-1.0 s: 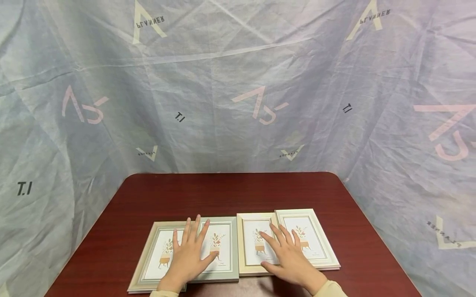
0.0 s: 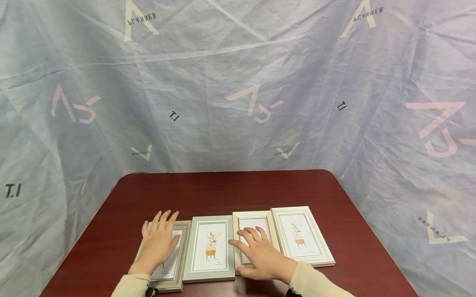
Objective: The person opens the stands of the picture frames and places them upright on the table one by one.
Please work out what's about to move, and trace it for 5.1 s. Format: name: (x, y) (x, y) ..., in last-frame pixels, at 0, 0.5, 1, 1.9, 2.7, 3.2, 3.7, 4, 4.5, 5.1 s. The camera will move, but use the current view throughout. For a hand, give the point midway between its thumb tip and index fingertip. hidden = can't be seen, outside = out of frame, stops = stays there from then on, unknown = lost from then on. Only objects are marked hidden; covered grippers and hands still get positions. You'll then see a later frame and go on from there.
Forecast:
taupe picture frame with gray-green inner trim: (161, 255) (161, 255) (161, 255) (161, 255) (160, 254) (159, 253) (157, 251) (155, 252) (155, 250) (159, 228)
left hand: (179, 224) (169, 224) (163, 224) (166, 226) (164, 226) (162, 223) (161, 219) (157, 219) (156, 216) (154, 195)
right hand: (234, 256) (224, 266) (220, 268) (218, 257) (221, 254) (227, 246) (234, 240) (239, 237) (243, 234) (252, 222)

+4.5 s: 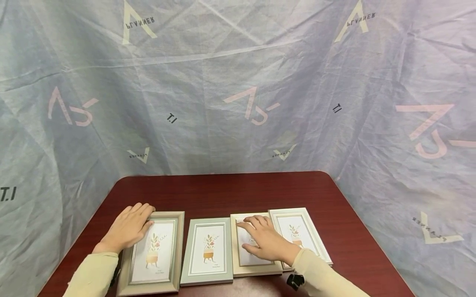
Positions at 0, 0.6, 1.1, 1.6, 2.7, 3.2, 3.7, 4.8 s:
taupe picture frame with gray-green inner trim: (153, 252) (157, 230) (180, 215) (198, 210) (222, 223) (230, 232) (235, 237) (240, 240)
left hand: (153, 218) (152, 197) (167, 194) (180, 197) (204, 215) (212, 223) (216, 227) (220, 228)
right hand: (241, 235) (250, 223) (256, 217) (260, 213) (257, 211) (249, 217) (245, 223) (244, 225)

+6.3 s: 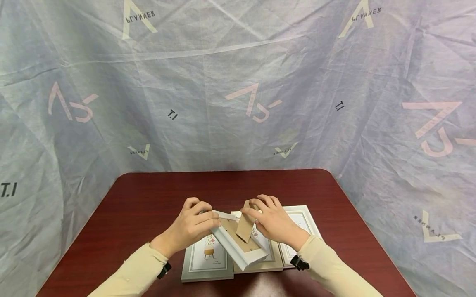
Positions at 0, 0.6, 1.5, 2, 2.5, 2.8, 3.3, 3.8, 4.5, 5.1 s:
taupe picture frame with gray-green inner trim: (237, 238) (236, 238) (232, 235) (226, 234) (223, 234) (220, 231) (214, 228) (212, 227) (214, 225) (215, 218)
left hand: (220, 228) (220, 227) (216, 222) (216, 221) (214, 219) (212, 214) (208, 210) (206, 207) (208, 205) (209, 199)
right hand: (250, 216) (249, 217) (261, 211) (267, 210) (268, 211) (269, 212) (269, 215) (262, 218) (245, 230) (242, 220)

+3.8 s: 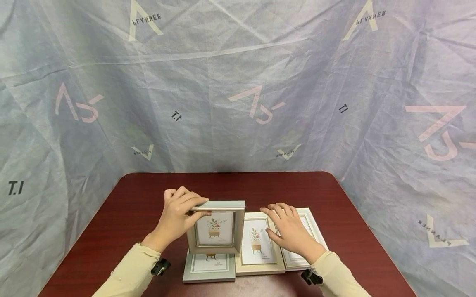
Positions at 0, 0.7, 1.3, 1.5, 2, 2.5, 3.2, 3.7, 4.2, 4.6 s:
taupe picture frame with gray-green inner trim: (215, 228) (217, 226) (218, 219) (218, 214) (219, 197) (220, 189) stops
left hand: (209, 208) (211, 206) (212, 199) (211, 195) (212, 179) (215, 172) (215, 171) (215, 173) (215, 169) (212, 168)
right hand: (265, 220) (247, 232) (244, 222) (244, 217) (243, 201) (243, 192) stops

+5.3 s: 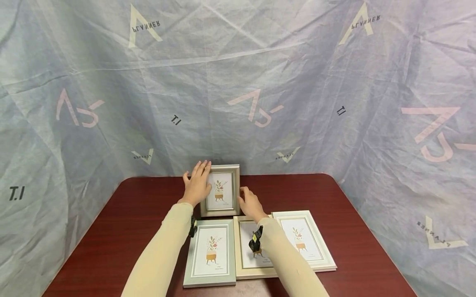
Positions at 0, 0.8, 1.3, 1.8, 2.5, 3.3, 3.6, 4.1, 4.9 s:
left hand: (210, 173) (210, 190) (212, 204) (214, 216) (212, 226) (212, 225) (211, 221) (210, 216) (211, 211)
right hand: (240, 193) (244, 201) (244, 210) (245, 219) (243, 226) (244, 229) (245, 227) (249, 224) (255, 220)

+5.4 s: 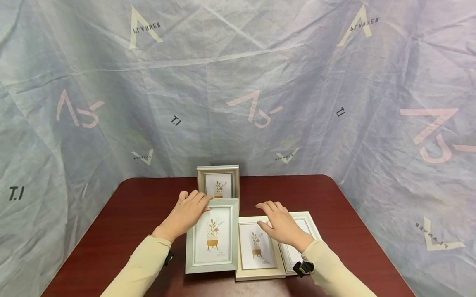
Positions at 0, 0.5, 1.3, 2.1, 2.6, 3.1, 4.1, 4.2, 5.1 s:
pale green picture frame: (213, 235) (219, 231) (225, 229) (232, 226) (239, 231) (241, 234) (246, 239) stops
left hand: (211, 204) (216, 201) (220, 208) (223, 215) (221, 215) (222, 218) (227, 225) stops
right hand: (258, 214) (261, 212) (262, 217) (261, 216) (257, 220) (253, 226) (249, 228) stops

